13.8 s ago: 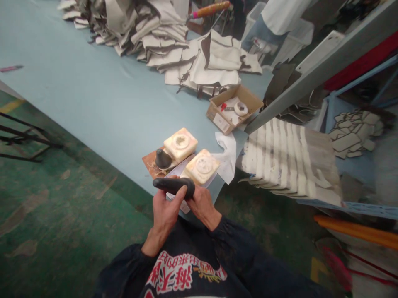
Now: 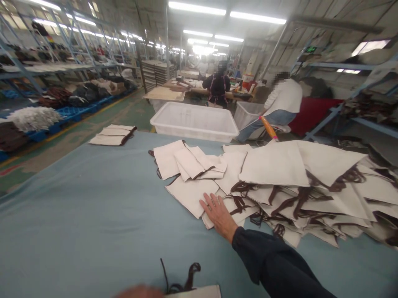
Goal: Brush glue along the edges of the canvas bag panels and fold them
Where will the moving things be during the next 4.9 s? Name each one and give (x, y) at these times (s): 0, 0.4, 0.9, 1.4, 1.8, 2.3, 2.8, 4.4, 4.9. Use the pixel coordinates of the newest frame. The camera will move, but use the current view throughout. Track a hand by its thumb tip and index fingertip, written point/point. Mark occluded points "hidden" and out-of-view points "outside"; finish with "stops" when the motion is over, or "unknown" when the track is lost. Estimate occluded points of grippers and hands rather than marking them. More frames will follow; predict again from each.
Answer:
brown-edged canvas bag panel: (194, 292) hidden hidden hidden outside outside hidden hidden hidden
small bunch of canvas bag panels: (192, 175) (188, 176) (192, 192) (199, 234) (202, 252) stops
left hand: (162, 249)/(161, 237) (188, 175)/(191, 161) (188, 193)/(197, 184) (207, 268)/(216, 244) outside outside unknown
right hand: (213, 216)/(200, 201) (210, 207)/(201, 198) (220, 232)/(216, 220) outside/(261, 297) outside outside unknown

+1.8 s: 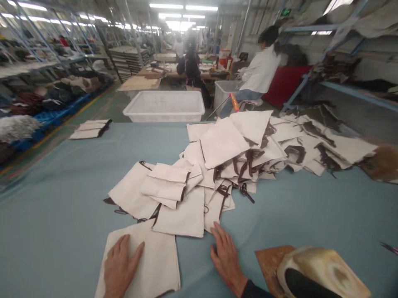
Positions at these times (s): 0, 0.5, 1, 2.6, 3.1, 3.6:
brown-edged canvas bag panel: (143, 263) outside outside hidden hidden hidden
left hand: (140, 240)/(134, 230) outside outside unknown
right hand: (217, 245)/(210, 229) (189, 280)/(187, 276) outside unknown

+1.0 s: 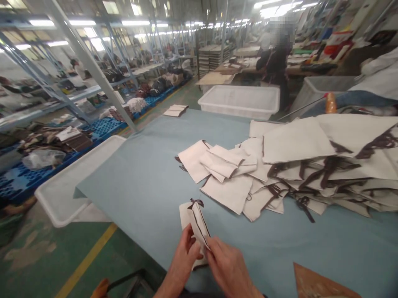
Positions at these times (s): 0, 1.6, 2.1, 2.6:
brown-edged canvas bag panel: (195, 230) hidden hidden (146, 268)

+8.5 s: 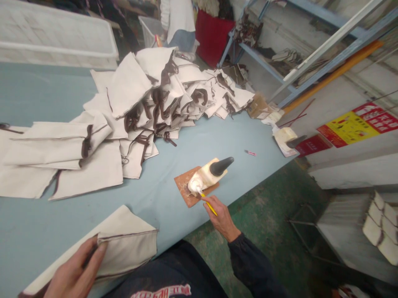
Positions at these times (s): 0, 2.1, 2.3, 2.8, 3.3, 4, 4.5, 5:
yellow-handled glue brush: (207, 202) (214, 210) (215, 210) (199, 213) outside outside outside outside
brown-edged canvas bag panel: (109, 248) (105, 265) (106, 263) (95, 279) outside outside outside outside
left hand: (107, 247)/(104, 242) (105, 271)/(103, 262) (106, 269)/(105, 257) (99, 281)/(99, 278) outside outside outside outside
right hand: (207, 205)/(201, 199) (217, 209)/(215, 207) (223, 213)/(221, 213) (210, 210)/(209, 223) (89, 289)/(107, 267) outside outside outside

